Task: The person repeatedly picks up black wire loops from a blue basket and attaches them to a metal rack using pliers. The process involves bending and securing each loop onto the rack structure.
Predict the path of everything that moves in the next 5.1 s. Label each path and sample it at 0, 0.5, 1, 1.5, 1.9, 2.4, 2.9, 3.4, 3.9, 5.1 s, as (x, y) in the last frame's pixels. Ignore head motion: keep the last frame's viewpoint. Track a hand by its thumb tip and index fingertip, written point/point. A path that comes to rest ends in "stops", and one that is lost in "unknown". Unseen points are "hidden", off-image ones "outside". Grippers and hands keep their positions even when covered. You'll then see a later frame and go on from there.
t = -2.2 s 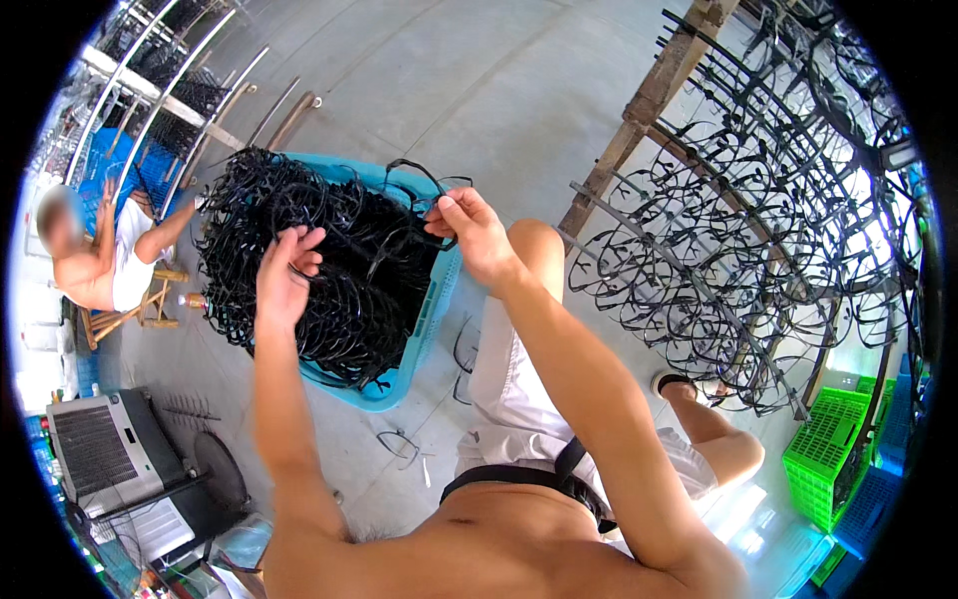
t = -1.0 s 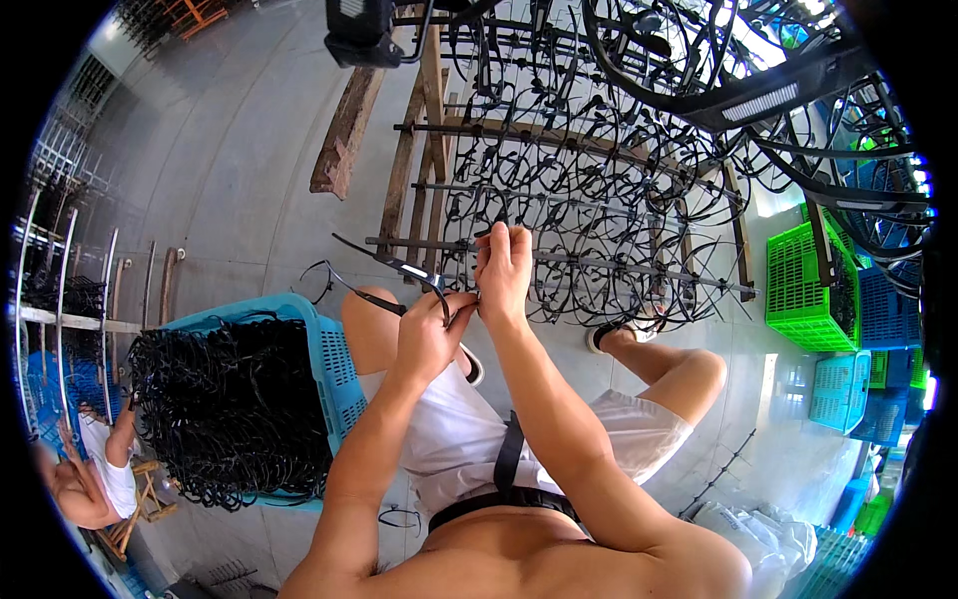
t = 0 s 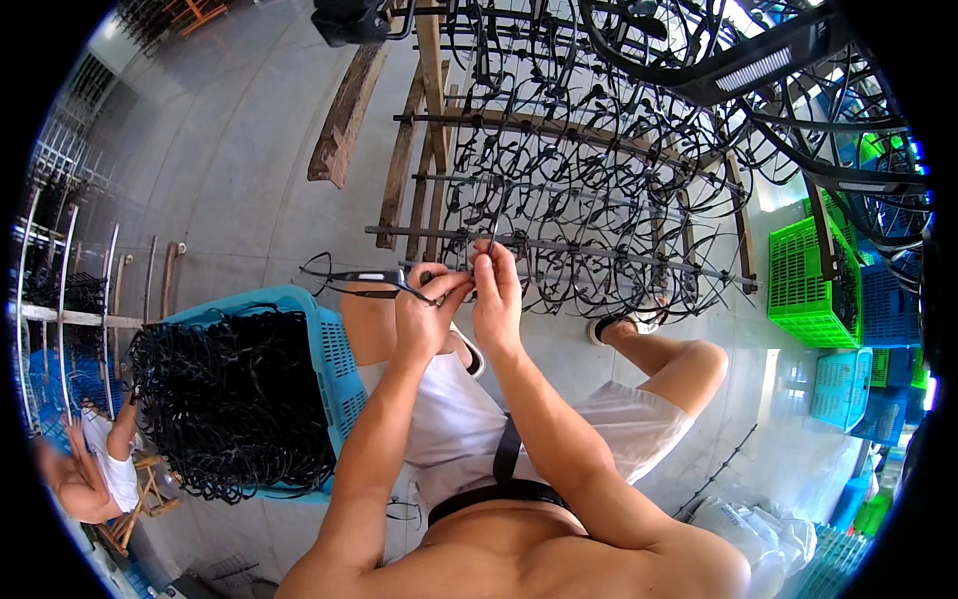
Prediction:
black glasses frame: (491, 232) (493, 242) (494, 240) (498, 251) (498, 251) hidden hidden hidden hidden hidden
black glasses frame: (377, 280) (384, 264) (385, 268) (375, 290) (508, 418) (590, 216) (563, 231) (561, 229) (561, 232) hidden
left hand: (469, 287)/(468, 273) (468, 271)/(471, 260) (468, 274)/(470, 260) (451, 331)/(457, 318) (516, 428)/(513, 395) (530, 293)/(533, 268) (523, 292)/(530, 280) (523, 290)/(529, 278) (525, 288)/(532, 276) (247, 357)/(241, 347)
right hand: (486, 257)/(482, 242) (485, 267)/(486, 251) (485, 272)/(487, 257) (499, 310)/(513, 269) (516, 439)/(504, 392) (598, 248)/(594, 223) (572, 250)/(562, 231) (565, 246)/(560, 226) (560, 262)/(554, 239) (319, 367)/(308, 341)

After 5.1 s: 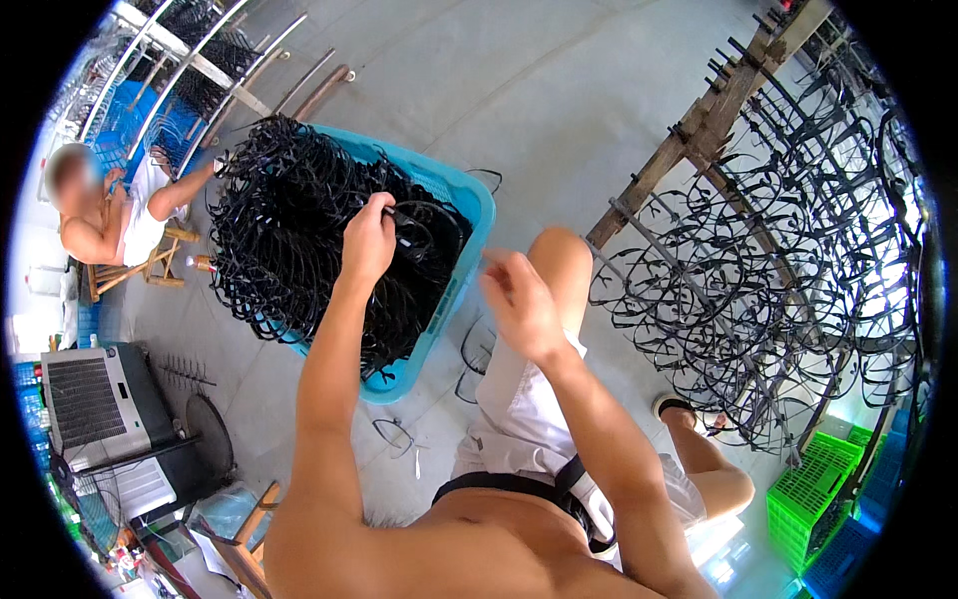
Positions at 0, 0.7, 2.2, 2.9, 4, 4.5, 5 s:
black glasses frame: (412, 228) (788, 466) (740, 374) (745, 366) (753, 369) hidden hidden
black glasses frame: hidden (614, 398) (687, 407) (708, 427) (719, 450) (796, 435) (776, 386)
black glasses frame: hidden (541, 390) (659, 407) (622, 428) (619, 489) (684, 433) (704, 408)
left hand: (387, 215)/(388, 202) (582, 302)/(583, 311) (730, 366)/(710, 381) (690, 362)/(671, 384) (636, 495)/(646, 488) (708, 406)/(716, 397) (724, 387)/(727, 380)
right hand: (486, 281)/(493, 250) (783, 481)/(772, 464) (723, 374)/(735, 361) (708, 376)/(743, 363) (712, 451)/(703, 431) (792, 439)/(790, 432) (777, 383)/(770, 381)

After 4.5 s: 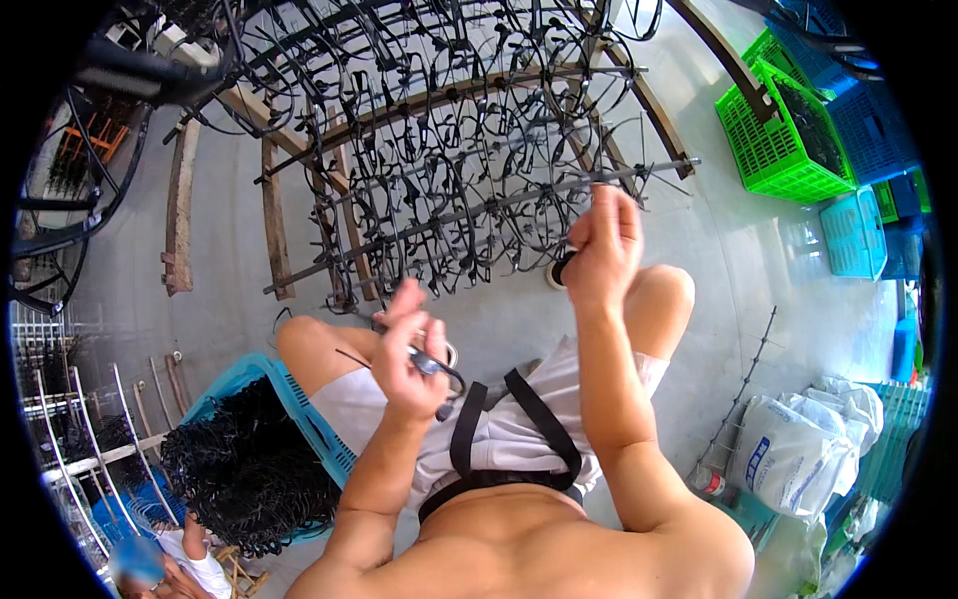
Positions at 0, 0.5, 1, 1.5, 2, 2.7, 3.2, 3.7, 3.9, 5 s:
black glasses frame: (591, 187) (531, 182) (519, 194) (526, 197) (524, 201) (548, 198) hidden hidden hidden hidden
black glasses frame: (431, 371) (468, 306) (462, 288) (461, 288) (464, 285) (693, 301) (581, 183) (578, 183) (580, 183) hidden
left hand: (428, 325)/(419, 314) (472, 263)/(448, 268) (471, 256)/(447, 266) (468, 257)/(446, 269) (467, 257)/(447, 266) (540, 293)/(514, 242) (579, 237)/(580, 227) (580, 237)/(577, 228) (579, 234)/(578, 226) (580, 221)/(583, 218)
right hand: (599, 193)/(590, 191) (533, 176)/(528, 182) (531, 217)/(526, 197) (523, 233)/(533, 210) (525, 226)/(533, 213) (722, 272)/(691, 272) (567, 142)/(562, 156) (562, 139)/(554, 154) (563, 135)/(561, 153) (590, 216)/(588, 195)

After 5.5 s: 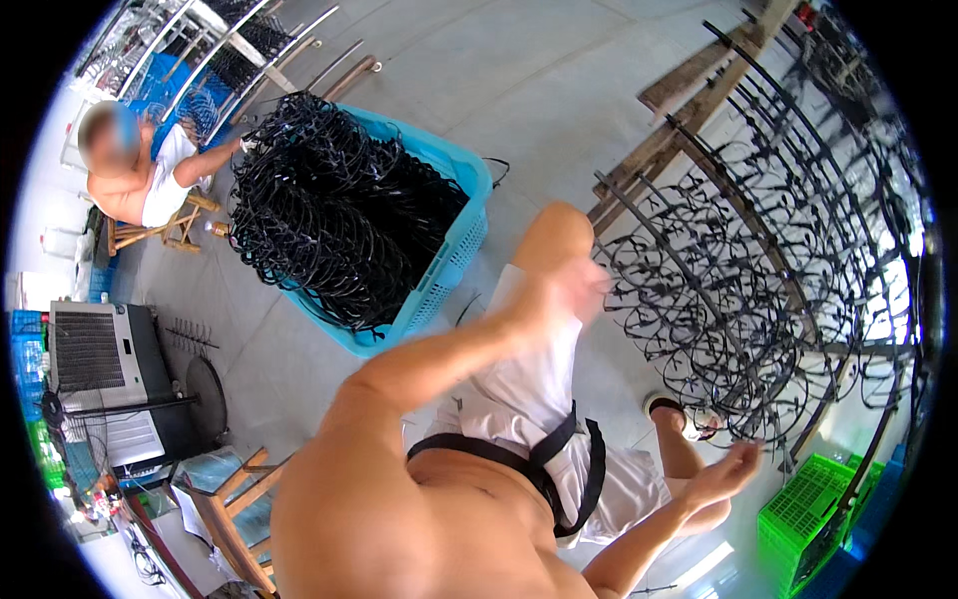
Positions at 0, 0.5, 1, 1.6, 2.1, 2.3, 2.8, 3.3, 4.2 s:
bunch of black glasses frames: hidden hidden (452, 227) (451, 216) (444, 209) (448, 205) (435, 209) (417, 266) (694, 403)
left hand: (596, 299)/(599, 286) (458, 196)/(464, 171) (441, 237)/(441, 231) (420, 223)/(431, 212) (412, 230)/(420, 214) (415, 227)/(425, 212) (412, 192)/(427, 202) (436, 225)/(450, 246) (707, 449)/(713, 423)
right hand: (741, 447)/(754, 441) (588, 357)/(592, 343) (563, 339)/(565, 327) (471, 206)/(468, 242) (477, 193)/(455, 198) (485, 197)/(459, 205) (427, 225)/(439, 222) (398, 287)/(406, 272) (706, 506)/(718, 482)

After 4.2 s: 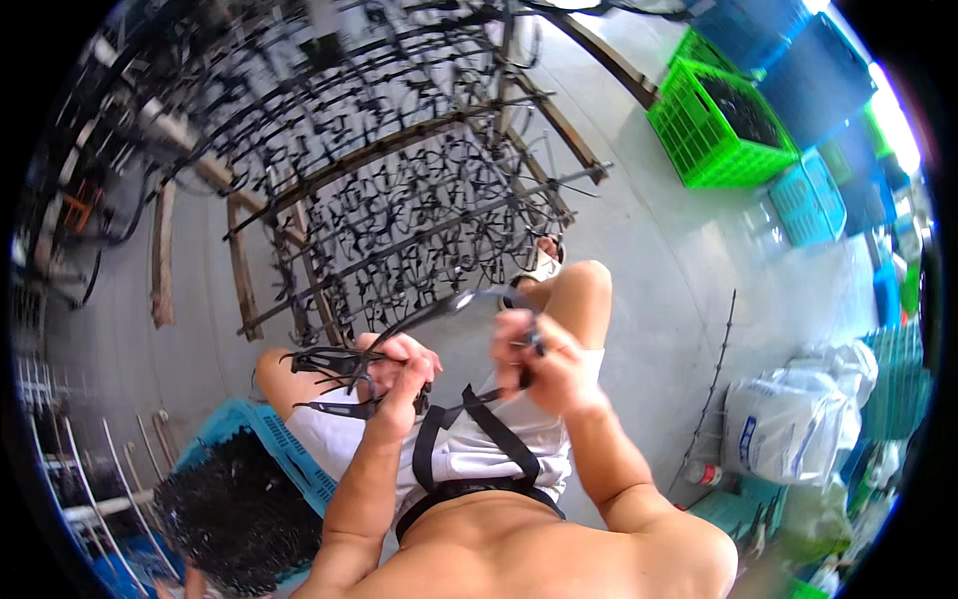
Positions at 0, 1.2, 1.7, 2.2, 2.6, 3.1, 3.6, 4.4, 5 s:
bunch of black glasses frames: (352, 377) (501, 267) (505, 263) (502, 264) (517, 262) (521, 286) (559, 261) (558, 240) (561, 253)
black glasses frame: (486, 311) (533, 179) (553, 201) (547, 204) (565, 196) (565, 196) hidden hidden hidden
black glasses frame: hidden hidden hidden hidden hidden (597, 301) (655, 182) (579, 170) (564, 163)
left hand: (422, 361)/(400, 347) (551, 231)/(546, 226) (548, 219)/(543, 217) (505, 219)/(535, 228) (562, 238)/(571, 248) (591, 282)/(590, 266) (604, 231)/(596, 209) (590, 206)/(588, 205) (592, 222)/(591, 223)
right hand: (528, 350)/(501, 329) (550, 182)/(531, 180) (555, 231)/(548, 210) (557, 211)/(552, 202) (576, 286)/(576, 274) (636, 305)/(596, 298) (673, 174)/(657, 177) (589, 161)/(575, 166) (573, 150)/(558, 155)

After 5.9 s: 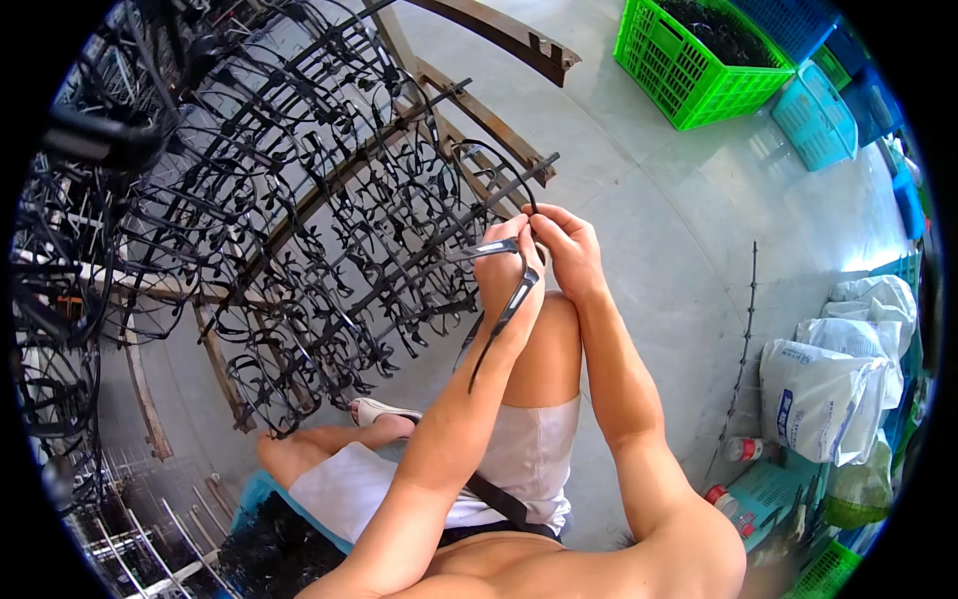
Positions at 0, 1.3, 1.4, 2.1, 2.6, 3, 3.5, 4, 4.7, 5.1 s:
metal rod loaded with glasses frames: (404, 270) (318, 273) (314, 269) (249, 201) stops
empty metal rod with wire prongs: (747, 338) (747, 338) (747, 338) (747, 338) (732, 360) (726, 347) (745, 344) (652, 390) (387, 287) (414, 309)
bunch of black glasses frames: (504, 280) (176, 490) (170, 486) hidden hidden (349, 377) (452, 340) (401, 388) (283, 426) (292, 445)
left hand: (525, 226)/(523, 216) (176, 439)/(162, 427) (172, 435)/(159, 424) (170, 376)/(158, 358) (300, 407)/(295, 388) (396, 365)/(411, 347) (543, 346)/(552, 326) (411, 327)/(439, 337) (248, 389)/(251, 380) (265, 413)/(267, 400)
right hand: (537, 214)/(526, 211) (635, 90)/(623, 72) (623, 84)/(610, 64) (570, 67)/(575, 28) (686, 460)/(692, 467) (680, 434)/(683, 442) (725, 476)/(725, 483) (796, 541)/(801, 548) (609, 206)/(608, 194) (631, 209)/(629, 200)

